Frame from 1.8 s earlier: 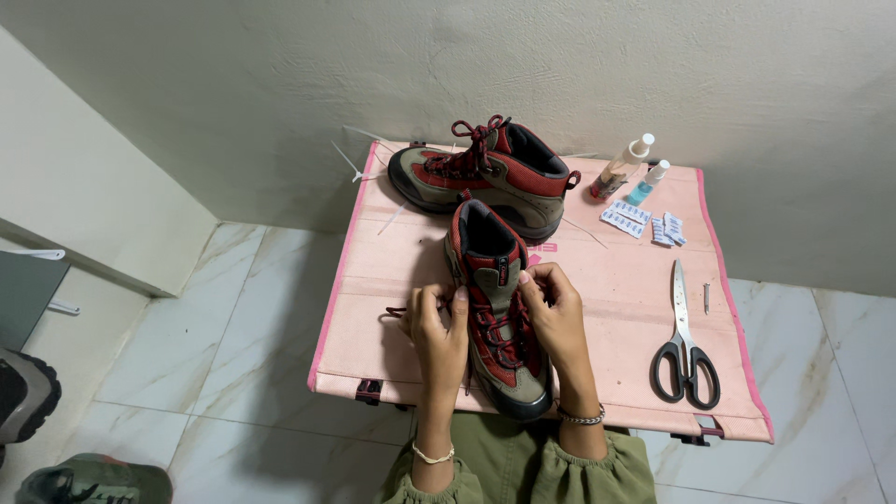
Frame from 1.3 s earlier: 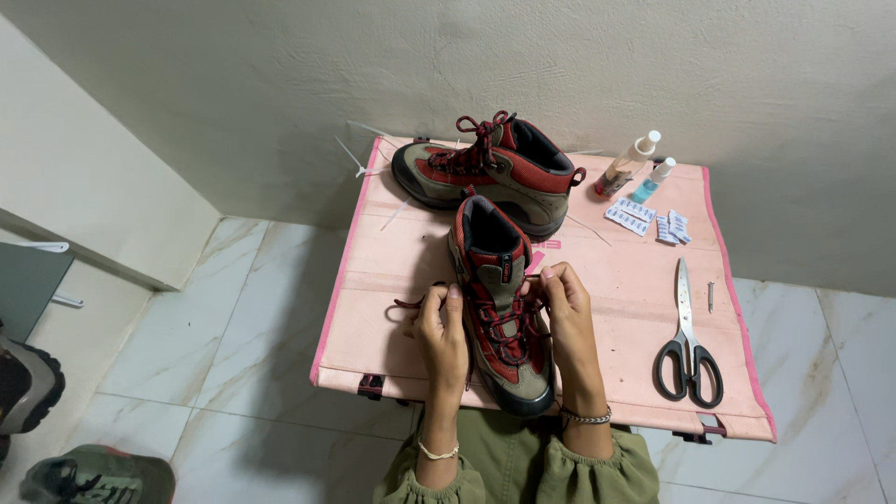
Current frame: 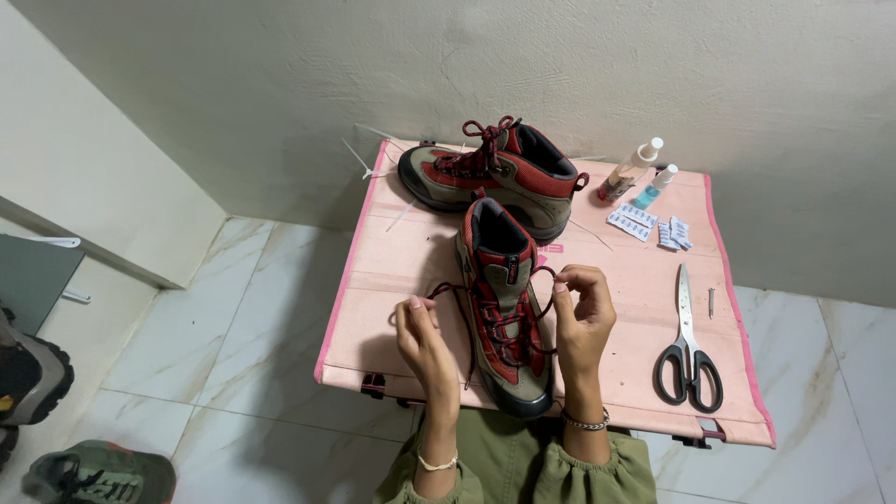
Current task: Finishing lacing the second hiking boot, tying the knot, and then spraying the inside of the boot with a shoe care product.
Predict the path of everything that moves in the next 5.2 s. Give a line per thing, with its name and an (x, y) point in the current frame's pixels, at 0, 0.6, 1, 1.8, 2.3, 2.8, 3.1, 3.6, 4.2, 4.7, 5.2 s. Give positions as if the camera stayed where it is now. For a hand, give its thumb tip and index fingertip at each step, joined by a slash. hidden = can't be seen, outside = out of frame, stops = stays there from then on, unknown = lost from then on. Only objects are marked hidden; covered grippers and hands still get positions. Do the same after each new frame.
red and black bootlace: (504, 315) (500, 316) (500, 308) (531, 310) (541, 317) (540, 309) (538, 309) (541, 304) (537, 304) (538, 315) (535, 313)
left hand: (413, 298)/(434, 304) (453, 316)/(475, 307) (544, 350)/(554, 323) (513, 366)/(539, 372) (522, 286)/(454, 254) (514, 267)/(461, 250) (515, 266)/(462, 251) (528, 268)/(462, 251) (524, 267)/(460, 252) stops
right hand: (557, 280)/(560, 278) (546, 297)/(523, 314) (538, 295)/(518, 298) (555, 288)/(554, 273) (536, 262)/(536, 252) (538, 242)/(532, 263) (531, 235)/(528, 253) (538, 244)/(535, 254) (542, 255)/(538, 254) (527, 271)/(523, 259) (537, 249)/(523, 249)

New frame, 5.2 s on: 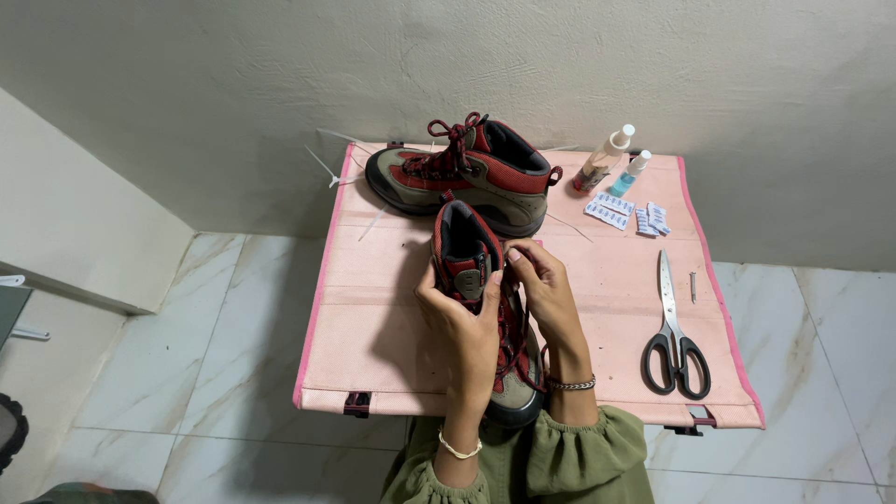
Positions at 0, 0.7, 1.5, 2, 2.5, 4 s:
red and black bootlace: (517, 316) (507, 317) (509, 318) (534, 314) (519, 305) (471, 321)
left hand: (496, 273)/(433, 260) (497, 274)/(436, 262) (499, 277)/(434, 259) (494, 300)/(436, 277) (472, 305)/(470, 299) (422, 271)/(439, 274)
right hand: (513, 250)/(499, 251) (518, 252)/(505, 255) (519, 248)/(510, 253) (588, 246)/(588, 238) (522, 281)/(527, 278) (464, 282)/(471, 250)

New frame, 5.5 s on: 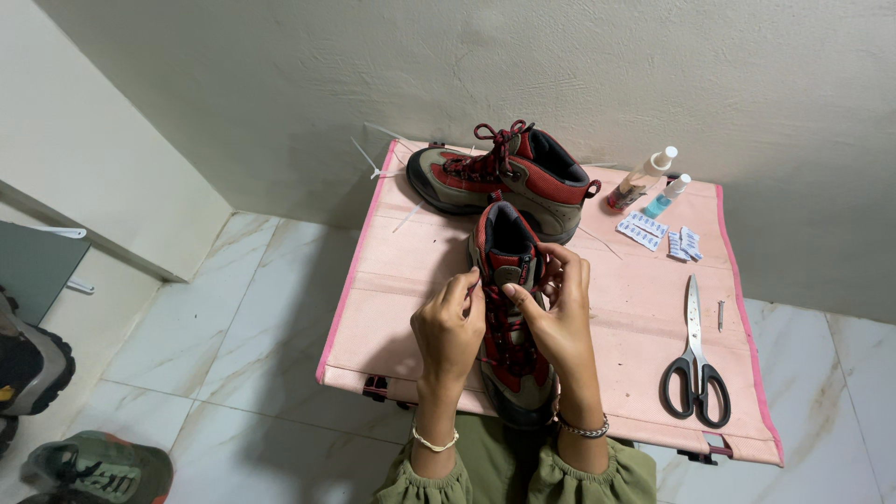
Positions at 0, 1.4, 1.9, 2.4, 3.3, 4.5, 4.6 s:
red and black bootlace: (507, 316) (507, 316) (512, 309) (511, 306) (514, 306) (514, 303) (528, 284)
left hand: (475, 281)/(479, 279) (481, 283)/(474, 263) (462, 282)/(466, 276) (454, 269)/(459, 277) (481, 268)/(460, 259) (465, 287)/(477, 302) (510, 309)/(510, 304)
right hand: (506, 286)/(541, 246) (510, 290)/(538, 251) (570, 257)/(548, 267) (562, 254)/(557, 267) (560, 253)/(561, 257) (557, 284)/(544, 266) (531, 300)/(519, 285)

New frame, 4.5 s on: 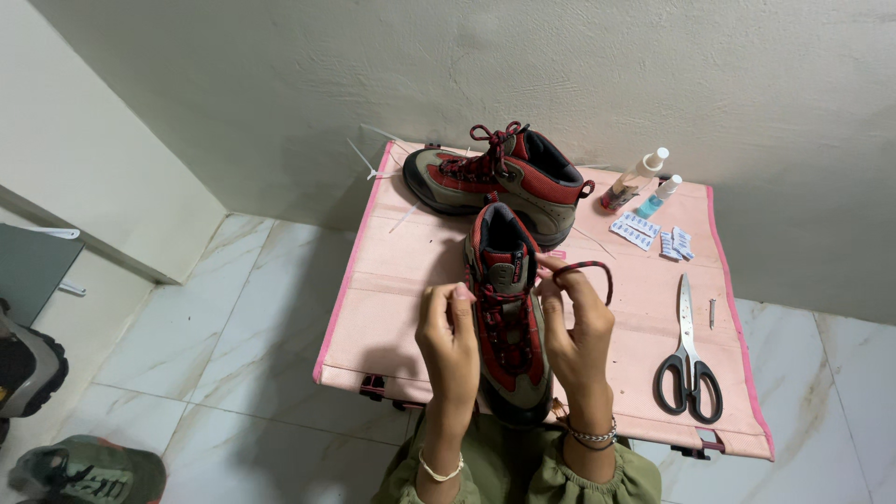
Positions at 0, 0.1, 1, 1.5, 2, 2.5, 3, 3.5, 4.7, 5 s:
red and black bootlace: (510, 301) (524, 283) (528, 302) (520, 307) (510, 300) (503, 298) (492, 294) (497, 296) (505, 297) (505, 298)
left hand: (462, 286)/(473, 301) (506, 307)/(506, 302) (514, 340)/(554, 305) (532, 328)/(551, 324) (506, 319)/(520, 325) (469, 277)/(468, 266) (470, 274)/(467, 266) (471, 275)/(468, 269) (461, 273)/(466, 273) (467, 282)/(461, 286)
right hand: (552, 282)/(539, 264) (527, 298)/(515, 284) (527, 391)/(503, 345) (595, 366)/(565, 332) (528, 305)/(527, 306) (517, 305)/(546, 285) (497, 284)/(517, 283) (514, 285)/(522, 307) (526, 289)/(519, 302) (525, 298)/(515, 303)

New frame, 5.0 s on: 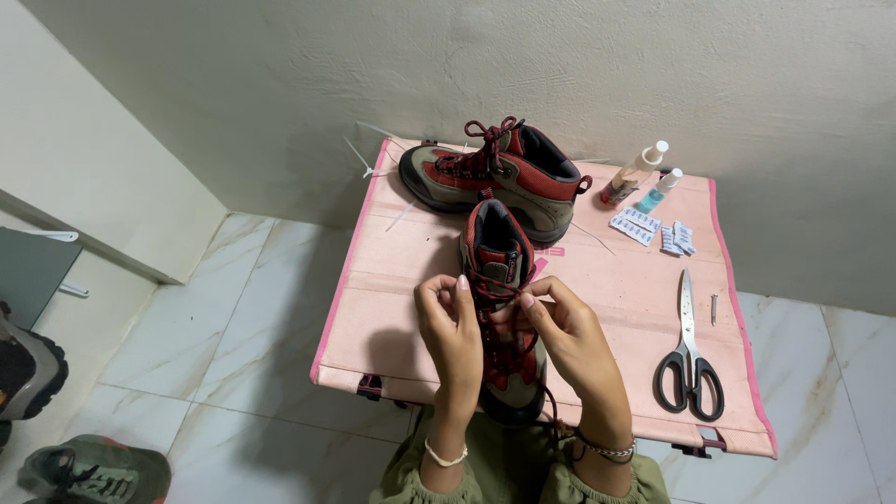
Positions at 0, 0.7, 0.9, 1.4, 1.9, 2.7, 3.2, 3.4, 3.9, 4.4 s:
red and black bootlace: (498, 297) (511, 314) (511, 302) (508, 296) (509, 298) (510, 289) (504, 287) (505, 290) (503, 293) (496, 292)
left hand: (460, 281)/(454, 285) (501, 297)/(516, 305) (496, 295)/(508, 309) (499, 293)/(507, 301) (505, 303)/(511, 301) (480, 288)/(481, 295) (478, 291)/(483, 298) (487, 291)/(491, 296) (458, 285)/(474, 299) (441, 287)/(458, 299)
right hand: (518, 297)/(508, 302) (521, 320)/(527, 333) (517, 309)/(525, 295) (514, 295)/(517, 284) (521, 303)/(515, 295) (552, 277)/(552, 289) (527, 283)/(531, 288) (526, 298)/(523, 308) (536, 285)/(534, 299) (544, 282)/(541, 294)

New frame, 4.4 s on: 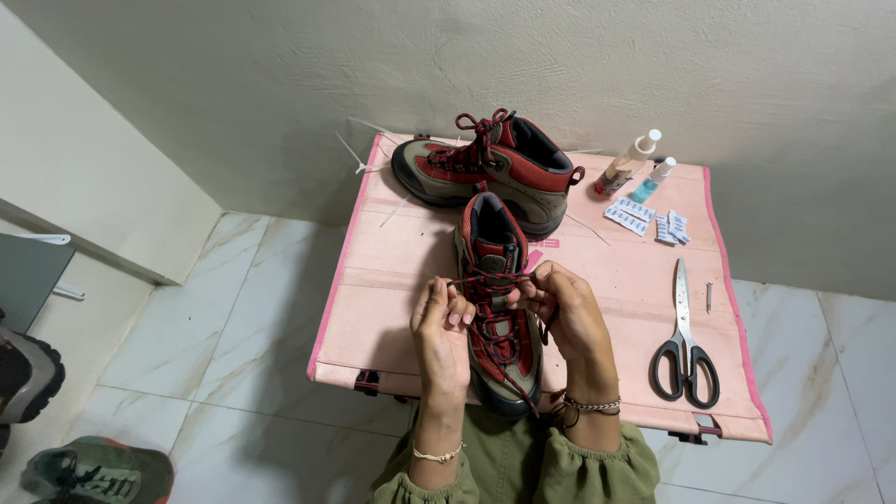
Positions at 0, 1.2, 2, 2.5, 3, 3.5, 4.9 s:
red and black bootlace: (491, 283) (517, 284) (508, 290) (498, 283) (500, 289) (506, 281) (499, 285)
left hand: (437, 279)/(453, 291) (502, 290)/(524, 274) (510, 300)/(504, 291) (495, 289)/(485, 293) (489, 281)/(485, 295) (477, 276)/(482, 289) (454, 301)/(445, 282)
right hand: (539, 273)/(536, 285) (542, 277)/(526, 262) (516, 298)/(515, 293) (508, 285)/(503, 285) (495, 302)/(506, 292) (528, 282)/(542, 284) (555, 278)/(543, 270)

